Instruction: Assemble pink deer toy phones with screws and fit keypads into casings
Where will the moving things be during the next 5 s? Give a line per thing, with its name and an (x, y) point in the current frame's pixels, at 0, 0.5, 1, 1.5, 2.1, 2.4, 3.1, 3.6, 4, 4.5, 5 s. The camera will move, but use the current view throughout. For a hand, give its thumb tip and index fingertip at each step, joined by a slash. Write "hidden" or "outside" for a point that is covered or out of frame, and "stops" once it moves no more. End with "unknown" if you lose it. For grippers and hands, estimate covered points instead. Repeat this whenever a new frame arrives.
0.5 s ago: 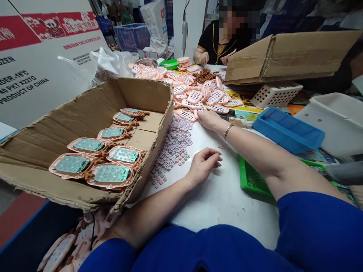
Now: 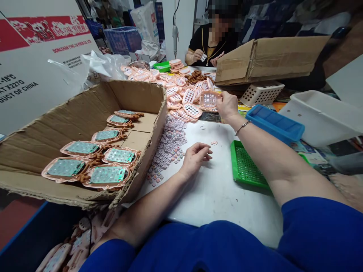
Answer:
pink toy phone casing: (210, 100) (187, 136) (184, 141) (183, 147) hidden hidden hidden hidden hidden hidden hidden
pink toy phone casing: hidden (194, 110) (190, 112) (187, 135) (185, 137) hidden hidden hidden hidden hidden hidden
pink toy phone casing: hidden hidden hidden hidden (188, 108) (180, 137) (185, 137) hidden hidden hidden hidden
pink toy phone casing: hidden hidden hidden hidden (178, 114) (178, 114) (183, 111) (181, 130) (191, 135) (189, 135) hidden
pink toy phone casing: hidden (209, 107) (209, 107) (209, 107) (209, 107) (209, 107) (209, 107) (209, 107) (206, 107) (203, 102) (192, 171)
left hand: (212, 147)/(208, 148) (192, 133)/(185, 126) (175, 129)/(186, 131) (169, 129)/(184, 125) (183, 127)/(186, 130) (177, 125)/(181, 126) (172, 124)/(181, 125) (178, 127)/(185, 123) (177, 125)/(185, 120) (176, 128)/(182, 119) (180, 174)/(186, 162)
right hand: (210, 102)/(214, 99) (194, 137)/(196, 142) (197, 112)/(193, 113) (188, 125)/(186, 129) (192, 111)/(190, 114) (177, 133)/(181, 139) (185, 113)/(187, 115) (180, 138)/(186, 143) (207, 110)/(205, 108) (206, 106)/(207, 111) (191, 199)/(189, 190)

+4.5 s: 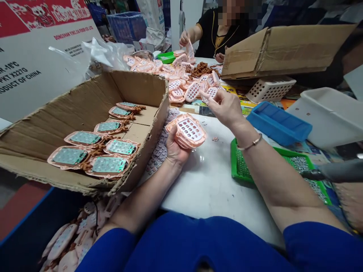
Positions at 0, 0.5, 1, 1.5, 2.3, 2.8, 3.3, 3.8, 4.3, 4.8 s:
pink toy phone casing: (206, 96) (190, 165) (188, 170) (189, 169) (184, 167) (185, 163) (185, 163) (196, 164) (195, 162) (192, 164)
white button keypad: hidden hidden (180, 117) (180, 112) (215, 148) (211, 158) (204, 163) (213, 146) (194, 158) (192, 163)
left hand: (177, 121)/(183, 113) (178, 168)/(185, 156) (169, 165)/(184, 152) (170, 165)/(183, 152) (166, 160)/(174, 149) (168, 156)/(175, 146) (167, 155)/(174, 145) (179, 157)/(185, 149) (182, 160)/(187, 148) (182, 165)/(184, 148)
right hand: (209, 101)/(210, 106) (187, 192)/(186, 184) (179, 117)/(177, 117) (180, 109)/(180, 115) (227, 150)/(216, 153) (214, 154)/(207, 154) (209, 167)/(203, 168) (218, 142)/(213, 146) (204, 169)/(194, 164) (203, 168)/(196, 161)

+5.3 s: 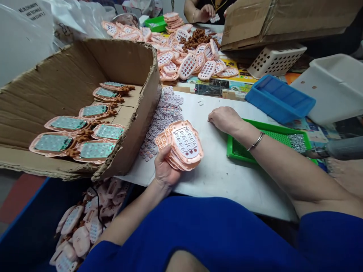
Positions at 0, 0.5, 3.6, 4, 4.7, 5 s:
pink toy phone casing: hidden hidden (181, 141) (172, 146) (177, 144) (173, 152)
pink toy phone casing: (185, 143) (186, 141) (210, 122) stops
white button keypad: (185, 140) (186, 139) (210, 121) stops
handful of small pink buttons: hidden hidden outside (208, 150) (202, 146) (202, 146)
left hand: (171, 143)/(175, 130) (172, 143)/(177, 130) (164, 140)/(172, 130) (157, 146)/(166, 136) (164, 143)/(168, 133) (152, 149)/(163, 134)
right hand: (210, 120)/(208, 124) (193, 153)/(192, 154) outside/(358, 174) (203, 154)/(198, 154) (183, 128)/(178, 125) (178, 127)/(175, 127)

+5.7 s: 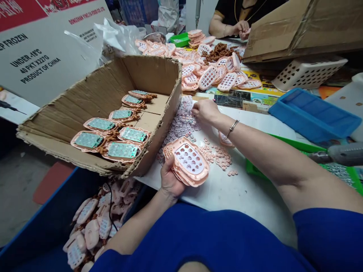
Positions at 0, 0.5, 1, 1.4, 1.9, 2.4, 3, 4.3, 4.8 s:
pink toy phone casing: (190, 160) (192, 159) (200, 162) (198, 159) (201, 168) (193, 160) (201, 161) (204, 162) (231, 126)
white button keypad: (191, 113) (202, 122) (202, 143) (198, 154) (196, 160) (190, 158) (198, 158) (202, 159) (230, 125)
left hand: (174, 153)/(183, 145) (177, 152)/(183, 145) (185, 153)/(189, 143) (189, 157)/(191, 144) (192, 159)/(196, 148) (175, 153)/(179, 140) (185, 152)/(190, 143) (188, 152)/(194, 143) (187, 151)/(194, 143)
right hand: (191, 111)/(192, 113) (203, 118)/(208, 120) (211, 143)/(203, 140) (202, 172)/(196, 163) (211, 169)/(199, 168) (231, 160)/(228, 162) (230, 169)/(234, 176) (219, 179)/(211, 179) (232, 134)/(236, 142)

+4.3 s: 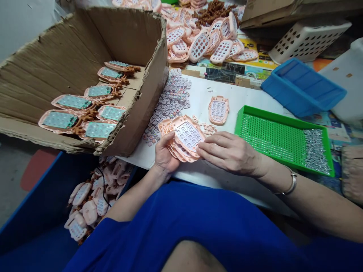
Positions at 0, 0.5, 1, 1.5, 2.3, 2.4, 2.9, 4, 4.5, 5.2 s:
pink toy phone casing: hidden (187, 138) (172, 122) (166, 126) (162, 125) (164, 127) (178, 143) (196, 135) (187, 132) (232, 87)
pink toy phone casing: (189, 136) (221, 100) (220, 103) stops
white button keypad: (189, 134) (220, 99) (220, 103) (220, 103) (220, 103) (220, 103) (220, 103) (220, 103) (220, 103) hidden
white button keypad: hidden hidden hidden hidden (182, 89) (179, 95) (178, 135) (190, 132) (186, 131) (228, 91)
left hand: (175, 129)/(181, 119) (173, 127)/(182, 119) (169, 126)/(174, 111) (164, 136)/(171, 113) (166, 134)/(172, 113) (170, 134)/(171, 114) (179, 144)/(180, 118) (186, 138)/(187, 121) (184, 132)/(188, 120) (186, 131)/(190, 124)
right hand: (204, 152)/(198, 154) (221, 109)/(225, 117) (190, 152)/(191, 141) (183, 99)/(181, 102) (185, 86)/(180, 88) (184, 97)/(179, 90) (186, 126)/(184, 129) (201, 146)/(196, 148) (191, 157)/(187, 154) (219, 108)/(222, 115)

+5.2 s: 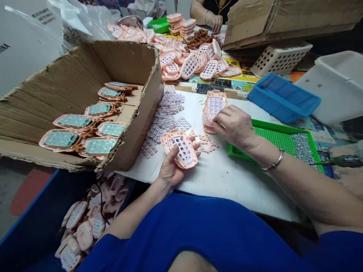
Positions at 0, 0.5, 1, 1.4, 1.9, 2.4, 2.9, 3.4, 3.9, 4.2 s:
pink toy phone casing: (216, 107) (208, 111) stops
white button keypad: (216, 106) (210, 112) stops
white button keypad: (183, 124) (179, 124) (184, 115) (191, 129) (198, 146) (182, 151) (181, 152) (181, 155) (179, 151) (175, 148)
left hand: (181, 144)/(185, 136) (169, 143)/(176, 133) (158, 137)/(174, 130) (168, 139)/(182, 131) (174, 139)/(181, 133) (168, 136)/(183, 131) (167, 138)/(184, 133) (171, 137)/(190, 134) (161, 137)/(182, 133) (154, 137)/(178, 129)
right hand: (211, 120)/(214, 126) (189, 126)/(184, 128) (190, 110)/(190, 117) (193, 118)/(197, 124) (191, 128)/(188, 128) (194, 140)/(186, 138) (190, 160)/(183, 155) (194, 170)/(185, 169) (211, 147)/(201, 146) (211, 146)/(212, 150)

